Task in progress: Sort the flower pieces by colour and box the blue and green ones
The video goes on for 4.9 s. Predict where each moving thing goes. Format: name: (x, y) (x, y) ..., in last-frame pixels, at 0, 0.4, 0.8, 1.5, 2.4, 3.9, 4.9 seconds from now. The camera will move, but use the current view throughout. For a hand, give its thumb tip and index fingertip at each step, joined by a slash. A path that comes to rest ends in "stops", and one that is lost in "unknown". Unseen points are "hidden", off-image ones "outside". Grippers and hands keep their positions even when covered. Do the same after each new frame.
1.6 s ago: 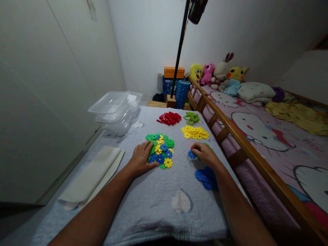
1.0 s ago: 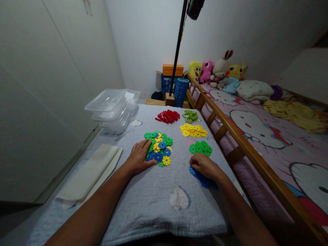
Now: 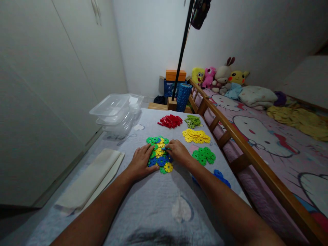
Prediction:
blue flower piece: (166, 149) (192, 147) (200, 168) (197, 176) hidden hidden hidden
small bunch of blue flower pieces: (161, 162) (161, 162) (161, 162) (161, 162) (162, 161) (202, 179) hidden
right hand: (167, 150)/(165, 150) (195, 146)/(192, 145) (203, 166)/(201, 166) (196, 184)/(191, 176) (163, 165)/(162, 158) (200, 182)/(198, 177) (173, 160)/(171, 156)

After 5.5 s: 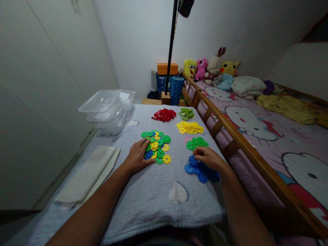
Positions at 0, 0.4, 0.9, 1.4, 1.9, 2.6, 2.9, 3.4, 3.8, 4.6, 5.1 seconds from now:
green flower piece: hidden hidden (166, 139) (166, 139) (167, 136) (185, 135) (202, 142) (203, 144) (200, 144) hidden hidden
right hand: (196, 157)/(194, 157) (195, 164)/(191, 162) (194, 176)/(188, 170) (179, 160)/(176, 153) (168, 141)/(164, 135) (185, 135)/(181, 136) (205, 145)/(201, 145) (202, 148)/(201, 144) (197, 151)/(199, 147) (183, 144)/(183, 144) (171, 145)/(169, 139)

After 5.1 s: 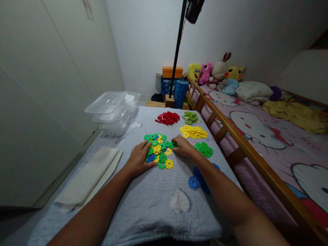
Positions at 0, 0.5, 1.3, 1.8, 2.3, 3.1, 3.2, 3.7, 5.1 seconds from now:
green flower piece: (173, 145) (196, 149) hidden hidden hidden hidden hidden hidden hidden
green flower piece: hidden (168, 144) (168, 144) (170, 143) (206, 145) (209, 151) (209, 151) (204, 147) (201, 148)
right hand: (174, 149)/(172, 143) (195, 153)/(193, 147) (173, 148)/(170, 142) (172, 147)/(170, 142) (207, 149)/(205, 144) (210, 156)/(209, 152) (210, 156)/(209, 153) (203, 150)/(202, 148) (201, 152)/(197, 146)

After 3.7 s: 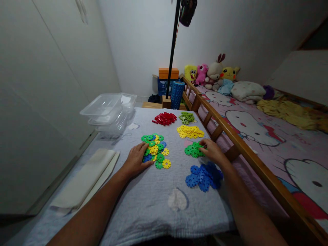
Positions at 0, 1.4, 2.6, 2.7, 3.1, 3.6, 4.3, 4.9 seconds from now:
yellow flower piece: (167, 164) (167, 164) (167, 159) (168, 158) (168, 160) (186, 136) (188, 130) hidden
left hand: (152, 161)/(149, 145) (152, 161)/(149, 145) (152, 161)/(149, 145) (152, 160)/(149, 144) (159, 169)/(156, 147) (160, 165)/(158, 148) (159, 165)/(157, 147) (155, 163)/(150, 145)
right hand: (199, 149)/(199, 147) (198, 151)/(194, 145) (164, 163)/(163, 156) (166, 160)/(164, 154) (167, 163)/(167, 159) (188, 136)/(186, 136) (191, 130)/(188, 129) (166, 152)/(163, 149)

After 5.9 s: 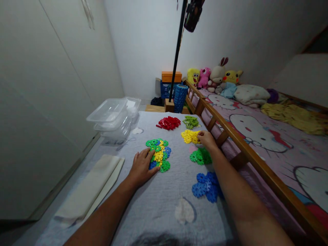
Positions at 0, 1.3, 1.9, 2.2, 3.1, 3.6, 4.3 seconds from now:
blue flower piece: (168, 150) (168, 150) (170, 152) (183, 147) (210, 176) (211, 178) hidden

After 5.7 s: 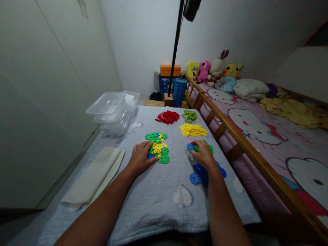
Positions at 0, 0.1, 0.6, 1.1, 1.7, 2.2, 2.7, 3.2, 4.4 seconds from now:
blue flower piece: (191, 147) (199, 150) (220, 169) (218, 169) hidden hidden hidden hidden hidden
green flower piece: (165, 159) (165, 159) (165, 159) (165, 159) (165, 159) (187, 150) (205, 144) hidden hidden
left hand: (156, 158)/(154, 145) (156, 158)/(154, 145) (157, 157)/(154, 145) (156, 157)/(154, 145) (156, 157)/(154, 145) (158, 161)/(155, 144) (158, 160)/(155, 145) (153, 149)/(151, 141) (158, 168)/(156, 143)
right hand: (192, 151)/(190, 145) (200, 154)/(198, 147) (221, 173)/(217, 165) (215, 169)/(210, 161) (164, 163)/(165, 155) (189, 154)/(185, 148) (207, 148)/(203, 141) (168, 155)/(166, 146) (172, 152)/(170, 145)

